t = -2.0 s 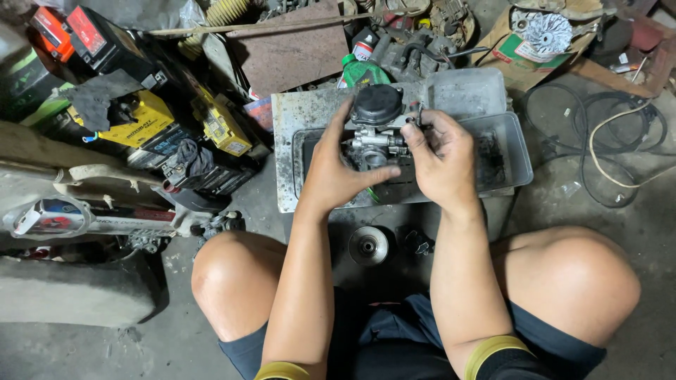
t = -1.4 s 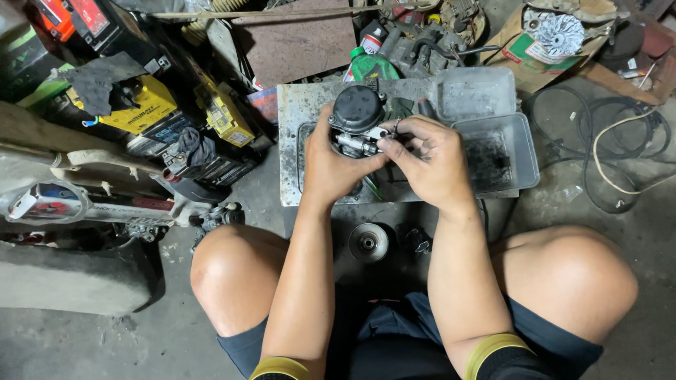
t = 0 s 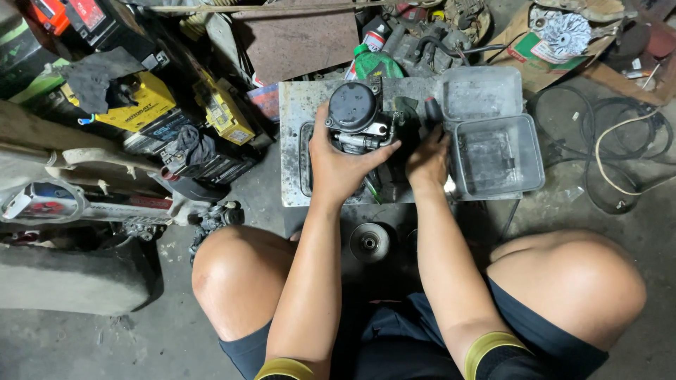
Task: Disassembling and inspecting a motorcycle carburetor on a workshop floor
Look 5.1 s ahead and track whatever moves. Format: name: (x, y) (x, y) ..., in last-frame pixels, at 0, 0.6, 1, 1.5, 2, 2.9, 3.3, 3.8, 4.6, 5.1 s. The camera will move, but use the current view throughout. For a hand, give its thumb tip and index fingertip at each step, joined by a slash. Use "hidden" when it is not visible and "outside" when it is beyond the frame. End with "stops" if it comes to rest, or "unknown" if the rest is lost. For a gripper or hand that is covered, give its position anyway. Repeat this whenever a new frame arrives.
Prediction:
carburetor with round black cap: (357, 119) (382, 132) (385, 133) (388, 137) (392, 146) (393, 151) (410, 165) (416, 172) (426, 142) (421, 162)
red and black screwdriver: (433, 112) (428, 118) (423, 113) (505, 68) (534, 108) (508, 124) outside (637, 147) outside (587, 129)
left hand: (395, 145)/(345, 97) (412, 165)/(371, 102) (406, 170)/(371, 110) (411, 172)/(377, 113) (412, 180)/(383, 120) (412, 181)/(385, 123) (427, 198)/(408, 142) (430, 203)/(417, 150) (447, 170)/(420, 124) (439, 184)/(420, 145)
right hand: (421, 149)/(440, 127) (432, 145)/(439, 136) (443, 136)/(444, 127) (478, 94)/(490, 77) (454, 127)/(479, 95) (419, 153)/(447, 113) (629, 160)/(546, 137) (569, 143)/(507, 130) (525, 110)/(521, 89) (456, 133)/(535, 71)

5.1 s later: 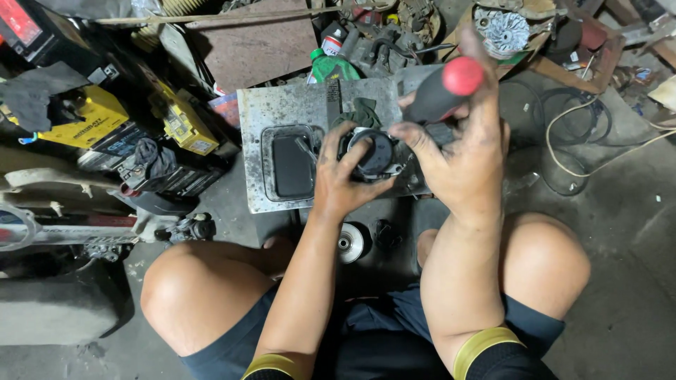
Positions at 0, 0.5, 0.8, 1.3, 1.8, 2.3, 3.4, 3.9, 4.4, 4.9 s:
carburetor with round black cap: (373, 156) (371, 162) (378, 164) (384, 168) (388, 168) (394, 170) (386, 172) (383, 171) (383, 172) (376, 171)
red and black screwdriver: (433, 100) (439, 105) (456, 129) (455, 131) (455, 126) (482, 118) (468, 127) (468, 121) (456, 127) (447, 121)
left hand: (393, 176)/(369, 140) (389, 182)/(366, 145) (394, 185)/(375, 147) (398, 189)/(382, 151) (402, 191)/(385, 149) (409, 190)/(390, 155) (406, 188)/(385, 157) (405, 191)/(380, 156) (404, 192)/(379, 155) (400, 189)/(371, 156)
right hand: (388, 123)/(449, 61) (400, 126)/(479, 76) (506, 140)/(516, 107) (503, 115)/(487, 108) (493, 101)/(473, 105) (533, 98)/(505, 95) (516, 132)/(493, 102) (531, 119)/(464, 98) (527, 137)/(460, 106) (489, 154)/(464, 90)

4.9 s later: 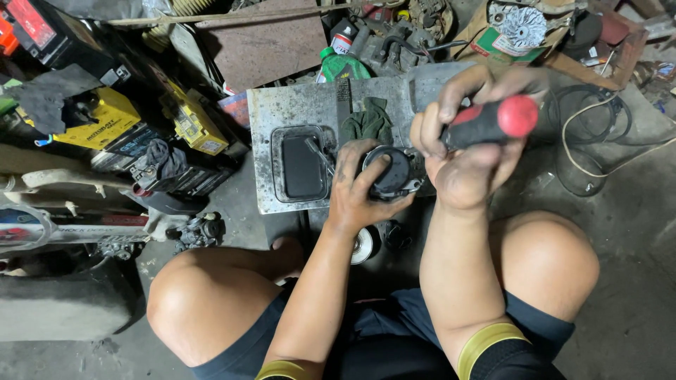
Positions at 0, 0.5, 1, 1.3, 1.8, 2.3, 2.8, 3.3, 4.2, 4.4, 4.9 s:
carburetor with round black cap: (390, 173) (379, 171) stops
red and black screwdriver: (472, 127) (450, 119) (443, 117) (433, 113) (434, 108) (432, 101) (443, 101) (430, 93) (432, 86) (429, 82) (433, 95)
left hand: (414, 191)/(385, 158) (407, 188)/(372, 159) (403, 183)/(368, 156) (400, 183)/(364, 154) (399, 181)/(362, 154) (406, 180)/(371, 154) stops
right hand: (519, 163)/(490, 94) (486, 141)/(438, 102) (495, 125)/(417, 105) (457, 132)/(421, 97) (461, 126)/(405, 89) (441, 126)/(408, 73) (413, 129)/(401, 101) (433, 114)/(402, 98) (425, 114)/(407, 76) (430, 109)/(411, 78) (436, 120)/(405, 80)

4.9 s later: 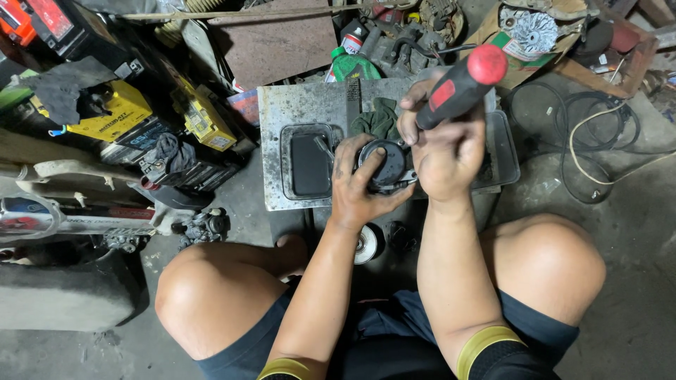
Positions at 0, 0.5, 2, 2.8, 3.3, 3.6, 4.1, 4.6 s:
carburetor with round black cap: (387, 168) (388, 168) (387, 168) (378, 165) (374, 163) (371, 161) (320, 145) (301, 142)
red and black screwdriver: (450, 96) (446, 94) (476, 91) (433, 106) (417, 112) (442, 93) (400, 95) hidden
left hand: (414, 177)/(382, 151) (413, 179)/(382, 151) (414, 179)/(383, 152) (405, 178)/(372, 149) (398, 176)/(369, 145) (394, 175)/(364, 142) (352, 154)/(301, 129) (338, 148)/(278, 131)
right hand: (452, 120)/(422, 80) (450, 116)/(427, 88) (447, 117)/(441, 81) (401, 137)/(415, 124) (387, 138)/(395, 132) (400, 121)/(415, 120) (385, 136)/(397, 126) (332, 166)/(333, 153)

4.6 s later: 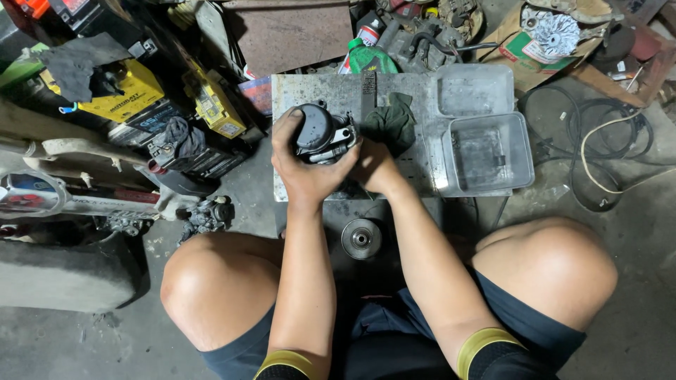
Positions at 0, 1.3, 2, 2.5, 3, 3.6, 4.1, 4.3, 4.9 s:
carburetor with round black cap: (320, 133) (395, 170) (397, 176) (401, 174) (402, 176) (411, 171) stops
red and black screwdriver: hidden (489, 111) (469, 118) (457, 124) (438, 135) (478, 145) (478, 131) (474, 130) (478, 137)
left hand: (357, 142)/(299, 120) (422, 173)/(396, 141) (425, 176)/(396, 145) (426, 176)/(401, 139) (428, 185)/(402, 144) (427, 187)/(406, 143) stops
right hand: (343, 160)/(345, 147) (458, 139)/(427, 137) (442, 143)/(414, 138) (421, 152)/(403, 138) (396, 172)/(535, 67) (468, 146)/(517, 123) (449, 138)/(501, 110) (441, 135)/(493, 108) (448, 143)/(499, 120)

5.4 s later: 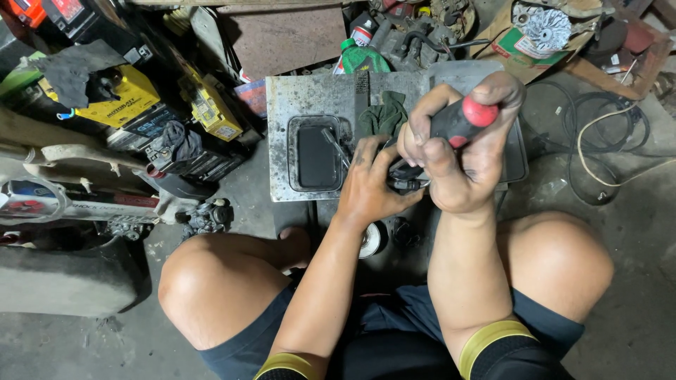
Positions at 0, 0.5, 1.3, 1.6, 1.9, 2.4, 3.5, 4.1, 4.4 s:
red and black screwdriver: (453, 128) (434, 132) (448, 123) (445, 114) (440, 112) (450, 116) (459, 110) (439, 111) (436, 100)
left hand: (421, 188)/(401, 148) (422, 191)/(398, 142) (427, 191)/(400, 150) (426, 195)/(399, 151) (427, 195)/(401, 150) (434, 195)/(407, 145) (440, 189)/(414, 151) (435, 185)/(405, 154) (432, 185)/(402, 154)
right hand: (432, 146)/(472, 108) (460, 141)/(432, 100) (475, 140)/(437, 101) (477, 122)/(423, 80) (455, 133)/(430, 100) (486, 118)/(418, 107) (487, 121)/(416, 116) (454, 121)/(401, 115) (444, 120)/(420, 94)

